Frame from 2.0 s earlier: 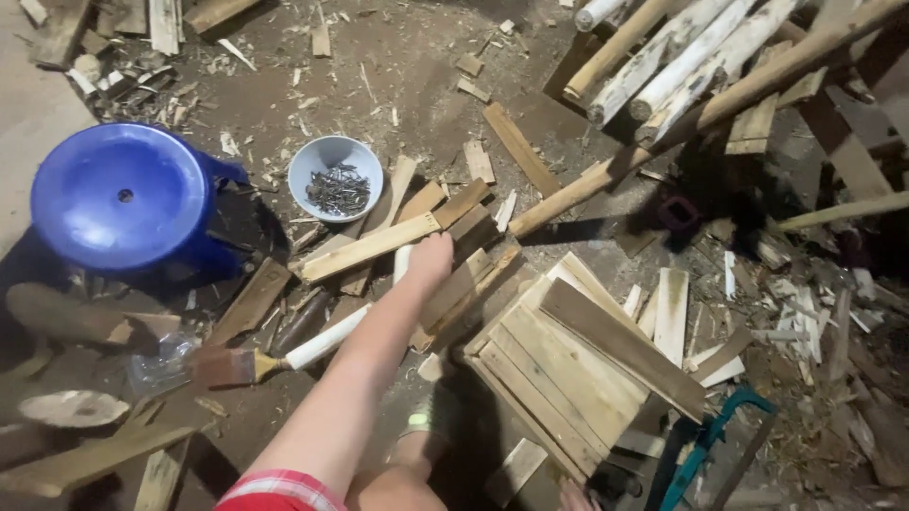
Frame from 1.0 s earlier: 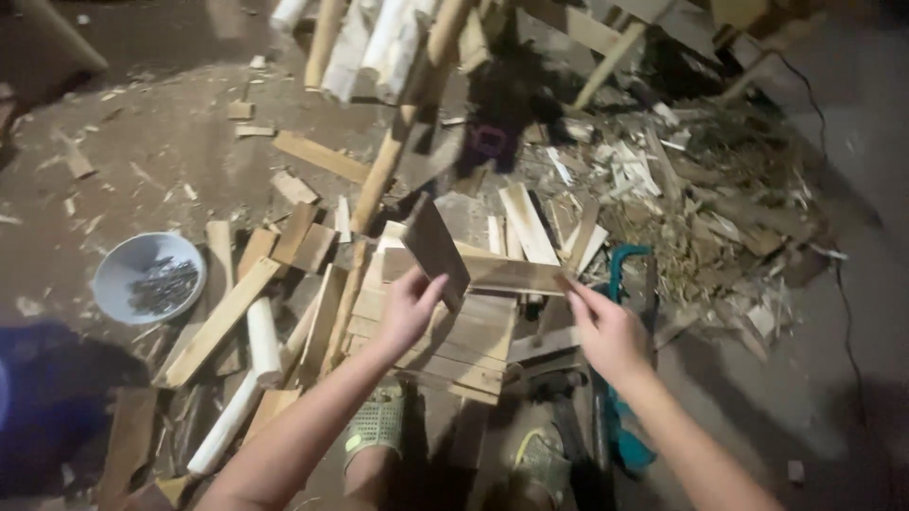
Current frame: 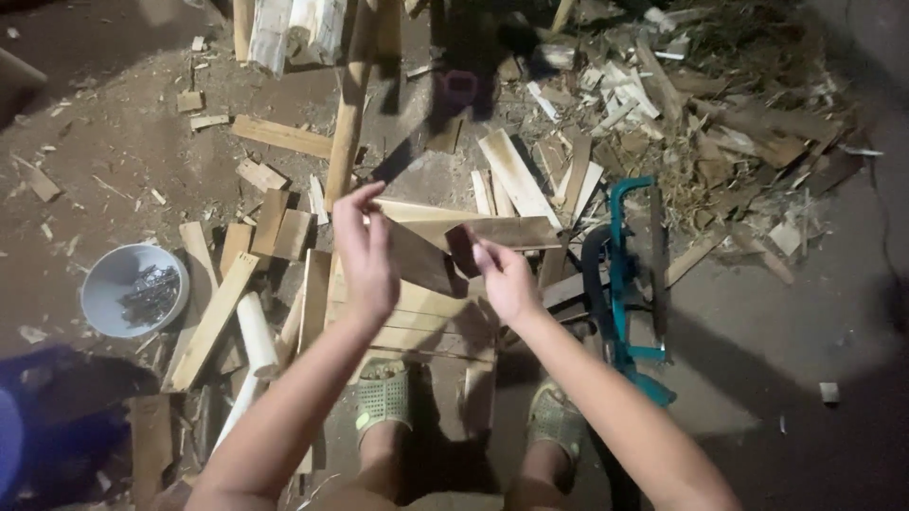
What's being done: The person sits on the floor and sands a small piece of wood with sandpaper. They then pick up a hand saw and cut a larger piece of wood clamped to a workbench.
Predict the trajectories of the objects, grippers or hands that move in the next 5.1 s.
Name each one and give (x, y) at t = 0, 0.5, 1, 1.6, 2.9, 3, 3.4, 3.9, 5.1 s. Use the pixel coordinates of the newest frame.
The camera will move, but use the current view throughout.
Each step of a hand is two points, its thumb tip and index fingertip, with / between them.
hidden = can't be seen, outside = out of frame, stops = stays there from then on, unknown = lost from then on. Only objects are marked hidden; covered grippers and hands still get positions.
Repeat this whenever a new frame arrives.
short dark brown wooden slat: (415, 255) (413, 278) (394, 287) (403, 295) (438, 267) (435, 275) (421, 270) (418, 270) (445, 325)
piece of sandpaper: (463, 250) (464, 262) (407, 261) (436, 264) (459, 273) (464, 273) (465, 270) (524, 272) (460, 298)
left hand: (382, 214)/(391, 183) (379, 271)/(363, 220) (379, 289)/(349, 233) (375, 305)/(344, 251) (418, 236)/(396, 184) (420, 232)/(403, 180) (399, 234)/(378, 185) (412, 268)/(393, 199) (445, 372)/(462, 312)
right hand: (474, 252)/(471, 243) (454, 288)/(442, 272) (415, 293)/(402, 279) (435, 300)/(427, 287) (452, 272)/(440, 264) (463, 278)/(459, 270) (469, 287)/(463, 281) (541, 279)/(543, 272) (460, 342)/(451, 341)

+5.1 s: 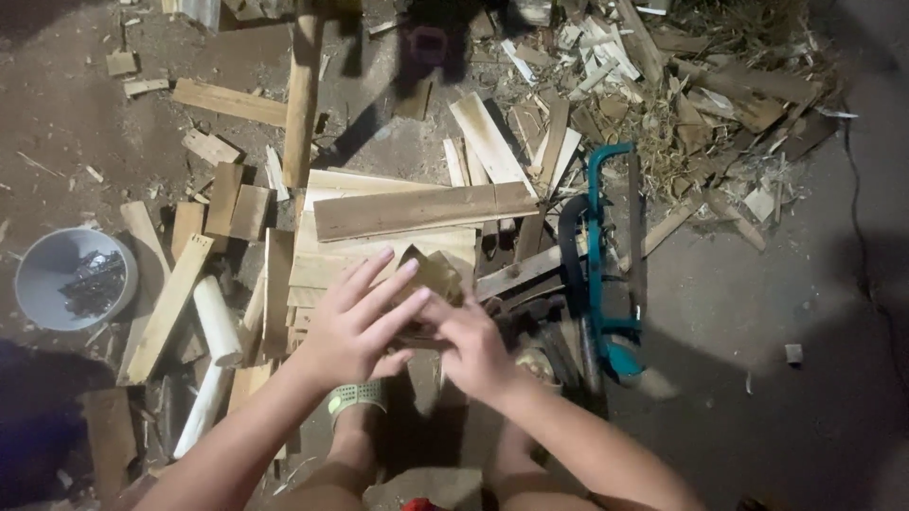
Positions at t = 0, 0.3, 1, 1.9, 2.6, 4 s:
short dark brown wooden slat: (412, 305) (408, 303) (407, 302) (381, 330) (376, 328) (397, 316)
piece of sandpaper: (430, 274) (440, 268) (436, 272) (388, 275) (409, 274) (441, 298)
left hand: (414, 354)/(430, 291) (411, 351)/(421, 286) (402, 342)/(416, 280) (375, 389)/(393, 345) (370, 390)/(383, 352) (379, 377)/(397, 309)
right hand: (432, 319)/(421, 320) (456, 309)/(433, 300) (435, 302)/(419, 285) (394, 312)/(377, 297) (411, 313)/(399, 308) (454, 333)/(435, 308)

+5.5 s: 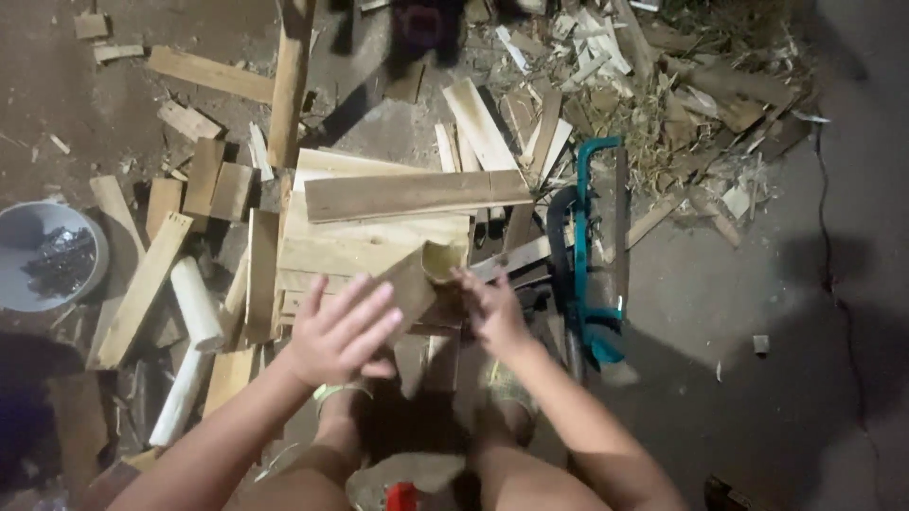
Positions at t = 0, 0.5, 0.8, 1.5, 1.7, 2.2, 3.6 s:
piece of sandpaper: (445, 263) (401, 274) (431, 258) (436, 248) (368, 254) (368, 265) (409, 265)
left hand: (394, 371)/(404, 310) (399, 361)/(406, 287) (399, 362)/(406, 291) (405, 365)/(416, 296) (414, 354)/(426, 288) (410, 366)/(424, 298) (387, 356)/(398, 285)
right hand: (455, 298)/(446, 278) (425, 316)/(407, 300) (445, 300)/(434, 276) (447, 280)/(441, 259) (422, 296)/(411, 260) (419, 292)/(400, 275) (428, 313)/(407, 292)

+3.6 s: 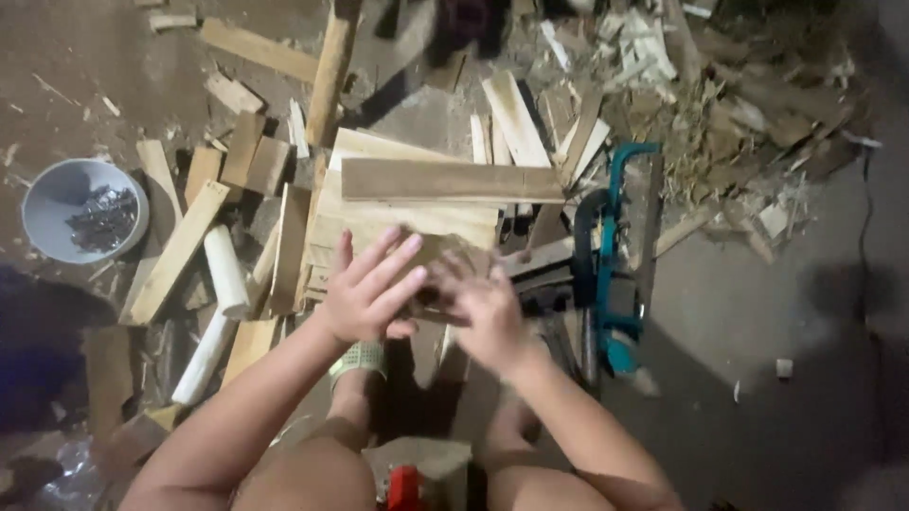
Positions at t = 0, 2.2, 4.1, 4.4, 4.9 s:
short dark brown wooden slat: (426, 277) (196, 217) (208, 240) stops
pale yellow wooden slat with nail holes: (178, 253) (178, 253) (62, 231) (253, 167) (398, 241)
piece of sandpaper: (438, 255) hidden (524, 320) (491, 231) (499, 202)
left hand: (412, 341)/(430, 272) (171, 236)/(196, 245) outside (127, 251)/(98, 219) (353, 301)/(340, 249)

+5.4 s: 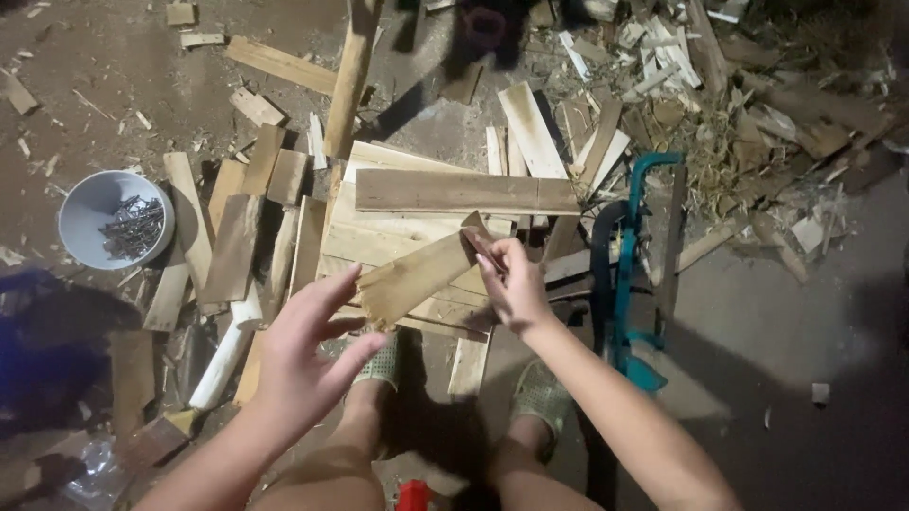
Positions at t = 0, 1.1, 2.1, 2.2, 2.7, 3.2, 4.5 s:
pale yellow wooden slat with nail holes: (419, 275) (420, 279) (413, 291) (410, 293) (413, 293) (421, 282) (422, 290)
piece of sandpaper: (479, 238) (398, 284) (465, 251) (470, 246) (456, 246) (404, 275) (407, 275)
left hand: (388, 344)/(356, 268) (405, 338)/(368, 260) (387, 343)/(364, 271) (389, 347)/(366, 273) (402, 349)/(368, 263) (387, 345)/(359, 257) (395, 352)/(370, 269)
right hand: (483, 256)/(490, 249) (409, 339)/(386, 310) (471, 278)/(450, 260) (475, 273)/(459, 256) (463, 271)/(438, 241) (409, 325)/(387, 302) (416, 324)/(398, 299)

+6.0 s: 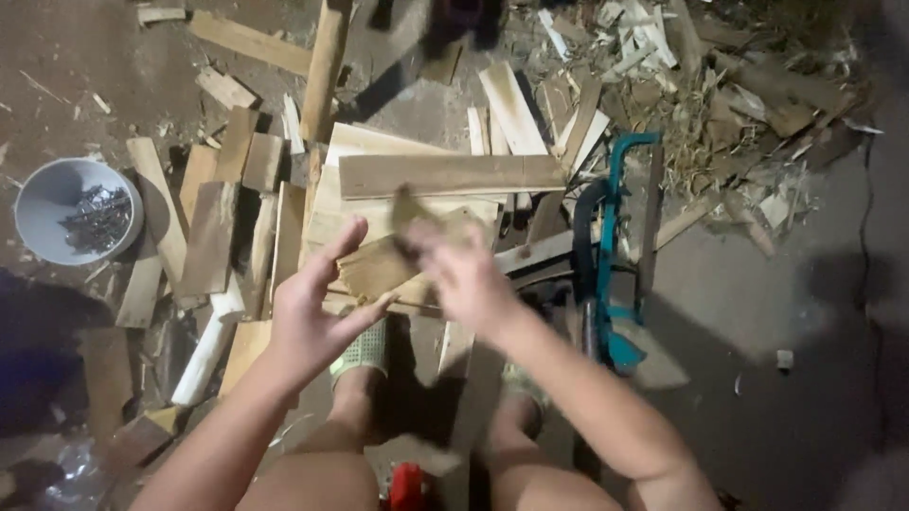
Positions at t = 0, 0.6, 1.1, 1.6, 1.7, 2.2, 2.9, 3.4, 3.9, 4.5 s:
pale yellow wooden slat with nail holes: (401, 260) (396, 256) (416, 249) (411, 256) (407, 258) (397, 275) (398, 282) (406, 274) (412, 272) (451, 239)
piece of sandpaper: (418, 220) (466, 222) (507, 232) (536, 242) (518, 238) (466, 232) (452, 227) (445, 220) (411, 231) (436, 221)
left hand: (396, 303)/(356, 221) (372, 307)/(336, 232) (372, 308)/(343, 233) (338, 296)/(374, 287) (335, 305)/(375, 293) (361, 349)/(335, 236) (396, 339)/(354, 236) (409, 323)/(382, 217) (414, 317)/(386, 216) (383, 305)/(399, 277)
right hand: (423, 256)/(410, 241) (467, 255)/(460, 243) (515, 257)/(517, 241) (537, 264)/(526, 262) (522, 261)/(514, 278) (477, 262)/(470, 242) (470, 252)/(467, 233) (453, 246)/(445, 225) (429, 272)/(408, 246) (450, 249)/(441, 235)

